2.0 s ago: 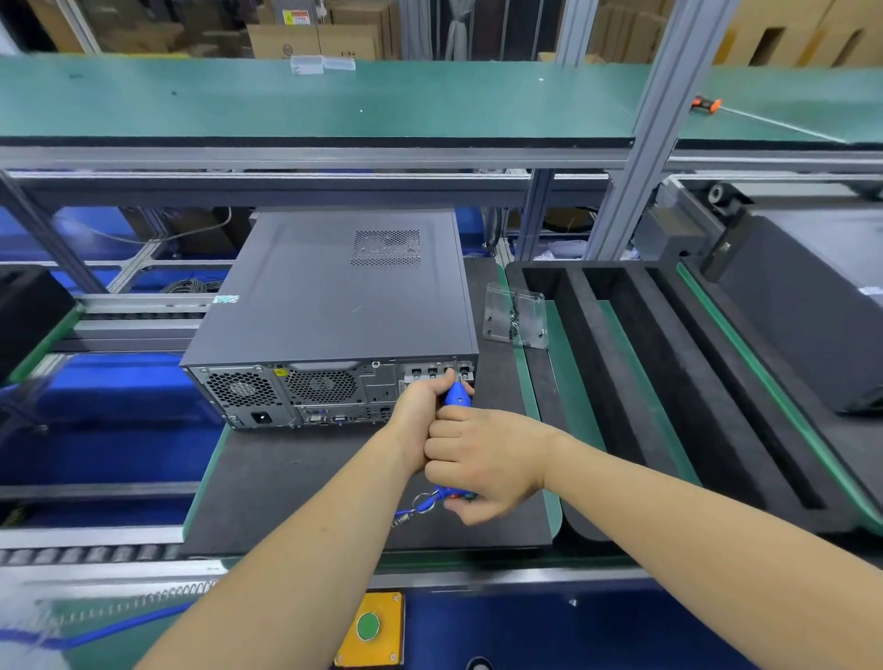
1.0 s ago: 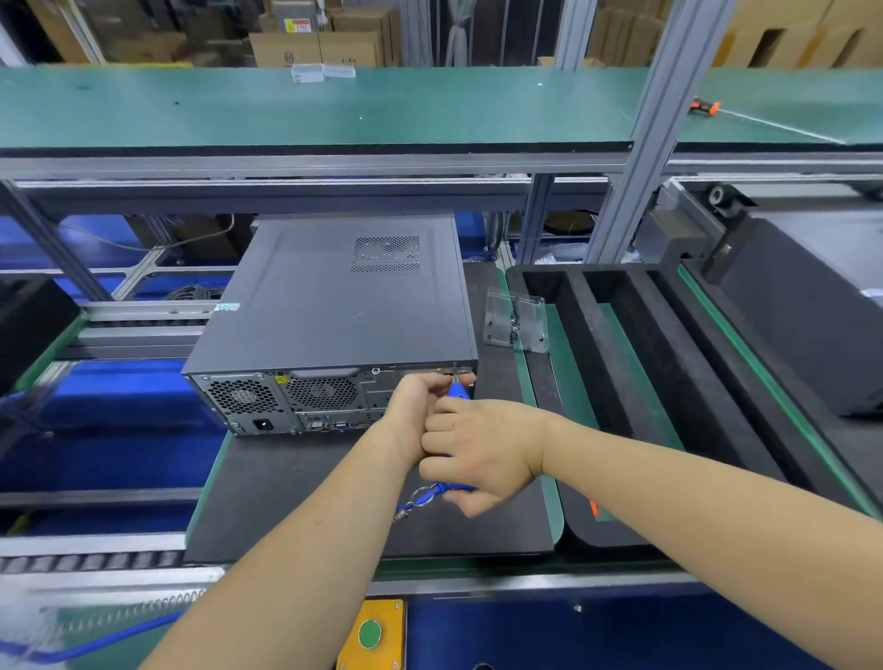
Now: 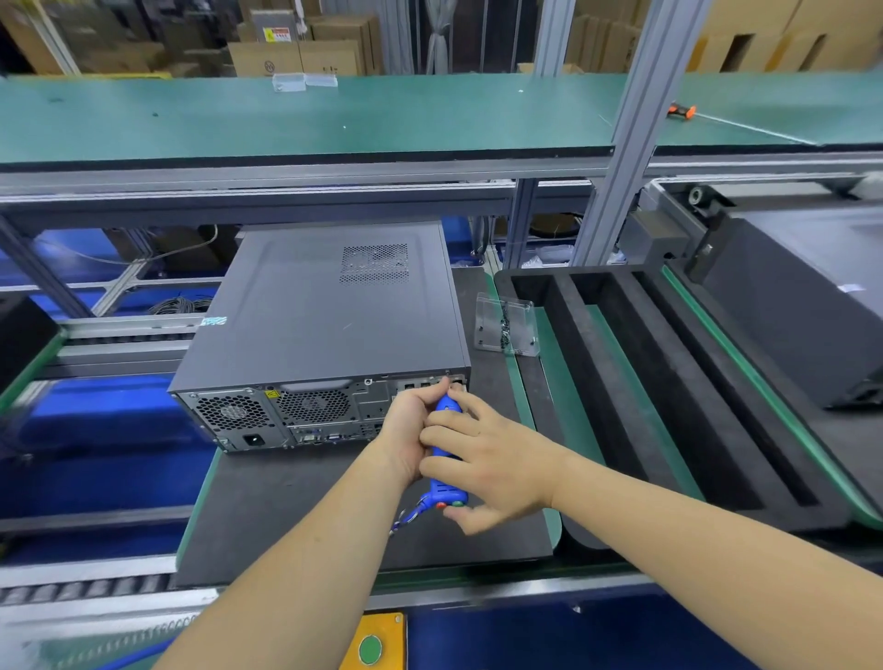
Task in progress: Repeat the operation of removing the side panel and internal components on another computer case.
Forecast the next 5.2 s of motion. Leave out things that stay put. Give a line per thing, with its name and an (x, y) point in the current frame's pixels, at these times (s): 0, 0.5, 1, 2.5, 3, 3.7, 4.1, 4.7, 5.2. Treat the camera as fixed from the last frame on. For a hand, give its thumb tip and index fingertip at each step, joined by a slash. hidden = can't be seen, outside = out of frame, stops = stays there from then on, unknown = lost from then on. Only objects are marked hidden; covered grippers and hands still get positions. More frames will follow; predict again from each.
blue electric screwdriver: (443, 450) (445, 450) (453, 451) (456, 452) (455, 460) (439, 516) (398, 497) (369, 503) (373, 497)
left hand: (456, 383)/(463, 397) (459, 398)/(463, 411) (468, 395)/(467, 416) (462, 394)/(460, 416) (452, 376)/(473, 399) (383, 443)/(383, 442) (354, 456)/(363, 451) (344, 462)/(360, 463) (434, 456)/(430, 477)
right hand: (438, 501)/(438, 467) (438, 498)/(435, 463) (442, 501)/(448, 467) (449, 503)/(454, 467) (439, 514)/(448, 475) (415, 563)/(443, 521) (369, 533)/(403, 493) (353, 553)/(370, 478) (446, 445)/(431, 449)

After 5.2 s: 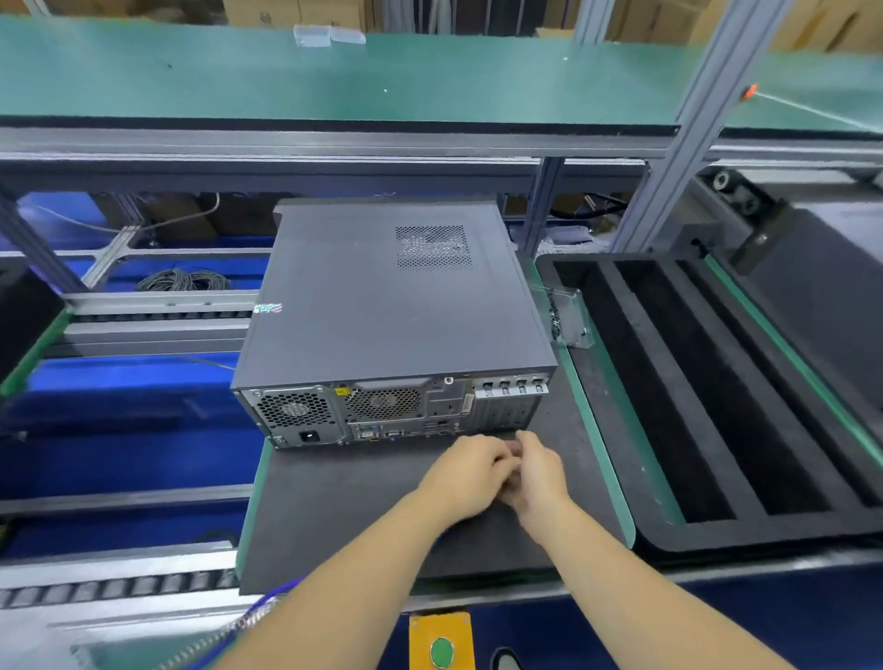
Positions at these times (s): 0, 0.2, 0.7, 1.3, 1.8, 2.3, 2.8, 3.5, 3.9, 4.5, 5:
blue electric screwdriver: (452, 500) (454, 498) (460, 492) (460, 492) (458, 515) (364, 485) (340, 497) stops
dark grey vented side panel: (393, 286) (393, 286) (393, 286) (393, 286) (393, 286) (393, 286) (393, 286) (422, 288) (430, 286) stops
desktop computer chassis: (395, 352) (395, 352) (395, 352) (395, 352) (395, 352) (395, 352) (395, 352) (428, 351) (438, 324) stops
left hand: (509, 456)/(505, 478) (568, 437)/(579, 430) (498, 301)/(488, 313) (503, 303)/(494, 314) (525, 460)/(508, 449) (365, 493)/(360, 478) (395, 323)/(380, 341) (338, 311)/(283, 311) (443, 337)/(418, 293) (445, 397)/(433, 310) (434, 391)/(436, 321)
right hand: (515, 443)/(500, 448) (562, 429)/(552, 427) (603, 320)/(584, 333) (592, 319)/(579, 329) (501, 283)/(494, 274) (464, 334)/(469, 308) (467, 323)/(477, 306) (516, 312)/(554, 319) (480, 320)/(496, 278) (456, 397)/(451, 319) (447, 392)/(452, 330)

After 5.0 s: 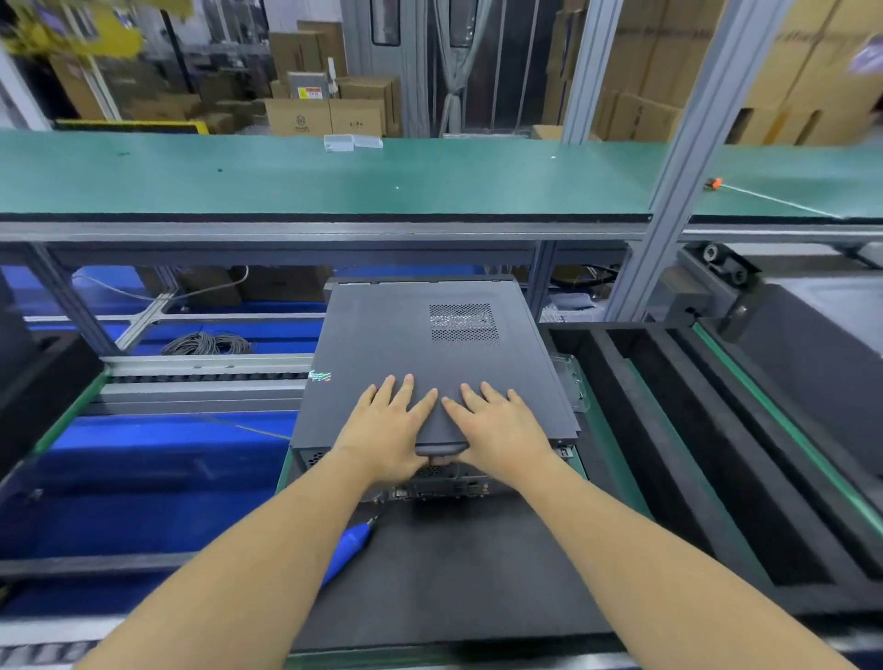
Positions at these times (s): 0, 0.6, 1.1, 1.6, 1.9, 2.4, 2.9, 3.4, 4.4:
dark grey vented side panel: (432, 359) (450, 245) (639, 213) (725, 340) (699, 340) (745, 345) (725, 332) (722, 340) (775, 362)
left hand: (431, 451)/(433, 386) (419, 255)/(435, 268) (628, 216)/(712, 96) (715, 324)/(761, 218) (684, 286)/(636, 270) (758, 289)/(731, 246) (772, 334)/(794, 323) (794, 358)/(779, 354) (720, 374)/(714, 362)
right hand: (443, 453)/(448, 395) (493, 271)/(483, 261) (720, 273)/(722, 259) (779, 412)/(774, 398) (787, 415)/(767, 382) (785, 409)/(783, 374) (727, 412)/(729, 371) (768, 424)/(760, 393) (844, 391)/(843, 403)

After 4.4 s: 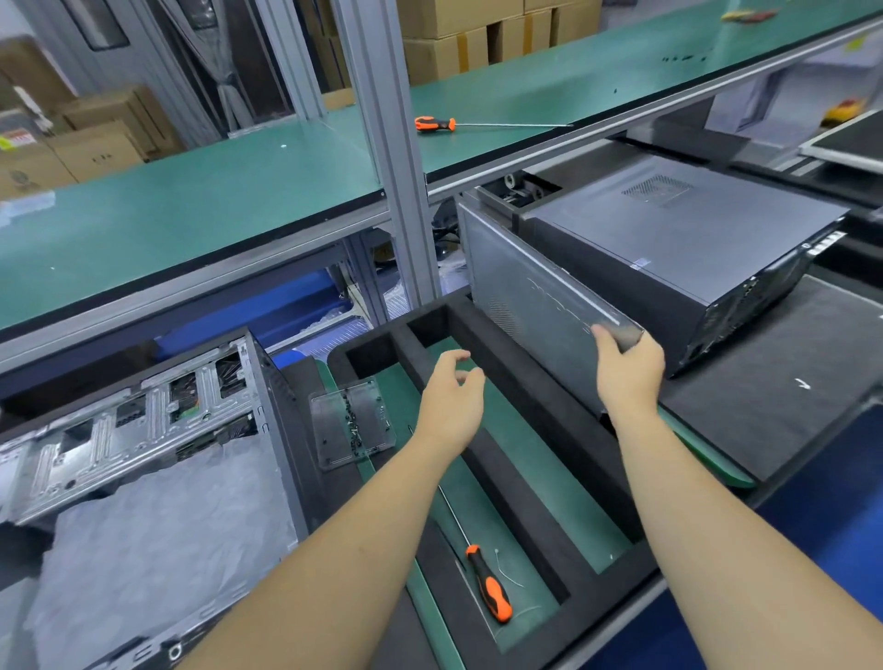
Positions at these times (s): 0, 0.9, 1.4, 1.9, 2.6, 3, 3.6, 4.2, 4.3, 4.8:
dark grey vented side panel: (541, 312) (521, 310) (509, 321) stops
white foam wrap sheet: (159, 550) (159, 550) (159, 550) (152, 529) (6, 536) outside outside outside outside outside
white foam wrap sheet: hidden hidden hidden hidden (16, 660) (16, 660) (56, 567) (4, 416) (75, 379) outside
left hand: (473, 369)/(470, 352) (440, 401)/(450, 381) (243, 469)/(251, 443) (120, 603)/(129, 551) (110, 625)/(81, 541) (8, 608)/(19, 555) outside/(15, 600) outside (1, 570)/outside (58, 513)/(42, 495)
right hand: (595, 329)/(601, 338) (578, 327)/(590, 306) (306, 419)/(306, 398) (175, 602)/(179, 507) (71, 555)/(58, 536) (87, 499)/(90, 480) (166, 485)/(143, 485) (216, 357)/(184, 334) (246, 339)/(232, 303) (42, 501)/(80, 509)

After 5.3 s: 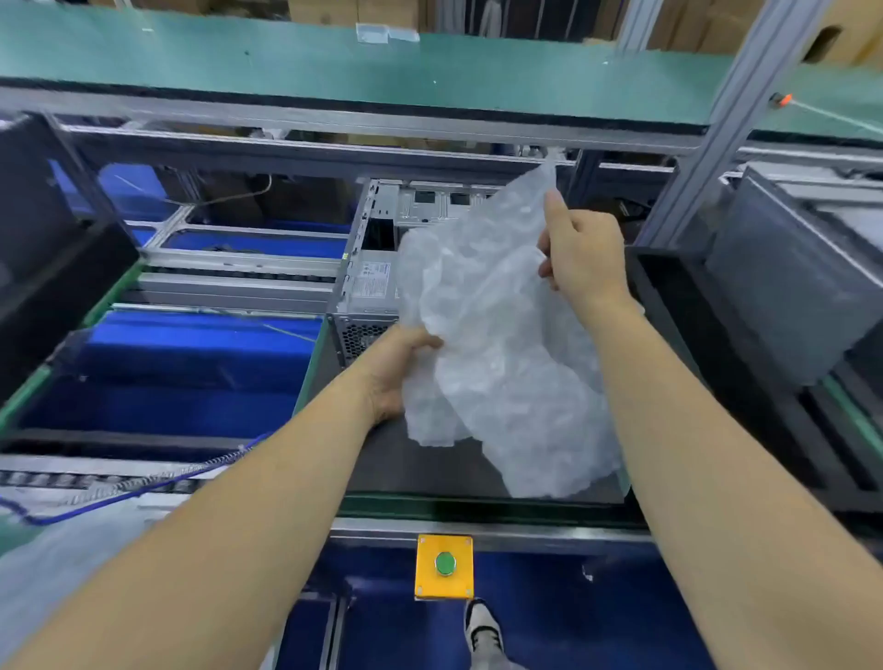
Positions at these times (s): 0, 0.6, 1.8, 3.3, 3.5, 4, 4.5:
white foam wrap sheet: (441, 332) outside outside outside hidden hidden hidden
white foam wrap sheet: (517, 345) outside outside outside hidden hidden hidden
left hand: (450, 349)/(465, 336) (189, 597)/(187, 595) (276, 526)/(276, 523) (388, 363)/(389, 385) (416, 312)/(418, 320) (447, 278)/(437, 277) (446, 285)/(431, 272)
right hand: (540, 200)/(539, 262) (416, 394)/(431, 422) (194, 641)/(210, 650) (401, 399)/(411, 422) (496, 302)/(506, 334) (563, 268)/(580, 251) (581, 283)/(588, 264)

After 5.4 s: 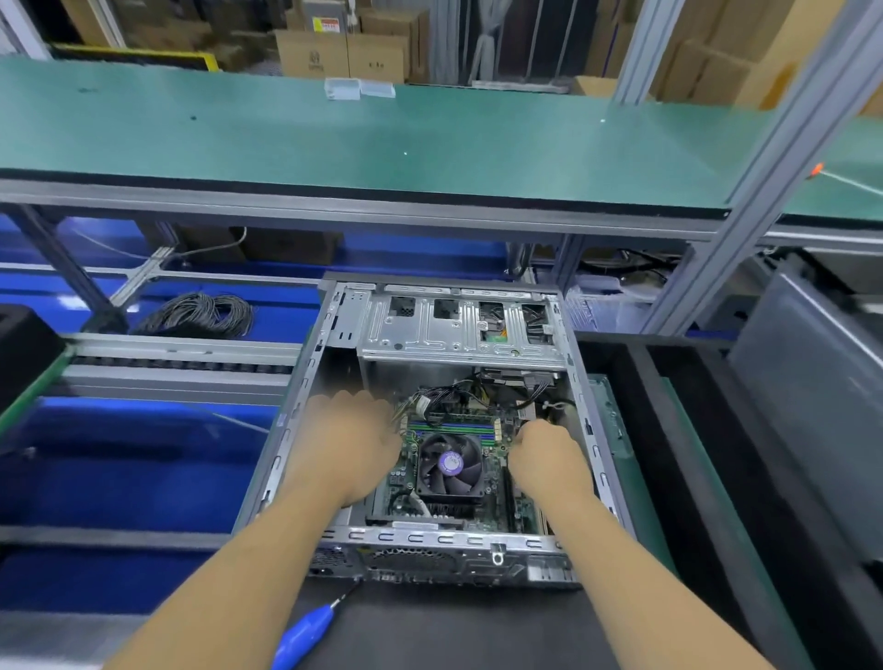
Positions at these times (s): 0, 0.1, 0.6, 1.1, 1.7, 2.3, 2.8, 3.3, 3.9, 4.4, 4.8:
left hand: (390, 424)/(388, 423) (390, 424)/(389, 425) (390, 427)/(389, 424) (389, 428)/(389, 422) (389, 430)/(388, 432) (388, 431)/(387, 434) (389, 433)/(386, 434) (390, 433)/(392, 401) (391, 437)/(382, 430) (486, 521)/(487, 430) (479, 514)/(488, 429)
right hand: (529, 450)/(525, 462) (524, 456)/(529, 465) (546, 440)/(539, 423) (545, 435)/(535, 422) (550, 423)/(542, 432) (556, 429)/(546, 433) (556, 430)/(545, 430) (553, 435)/(540, 431) (539, 458)/(533, 460) (544, 431)/(544, 437) (543, 427)/(541, 434)

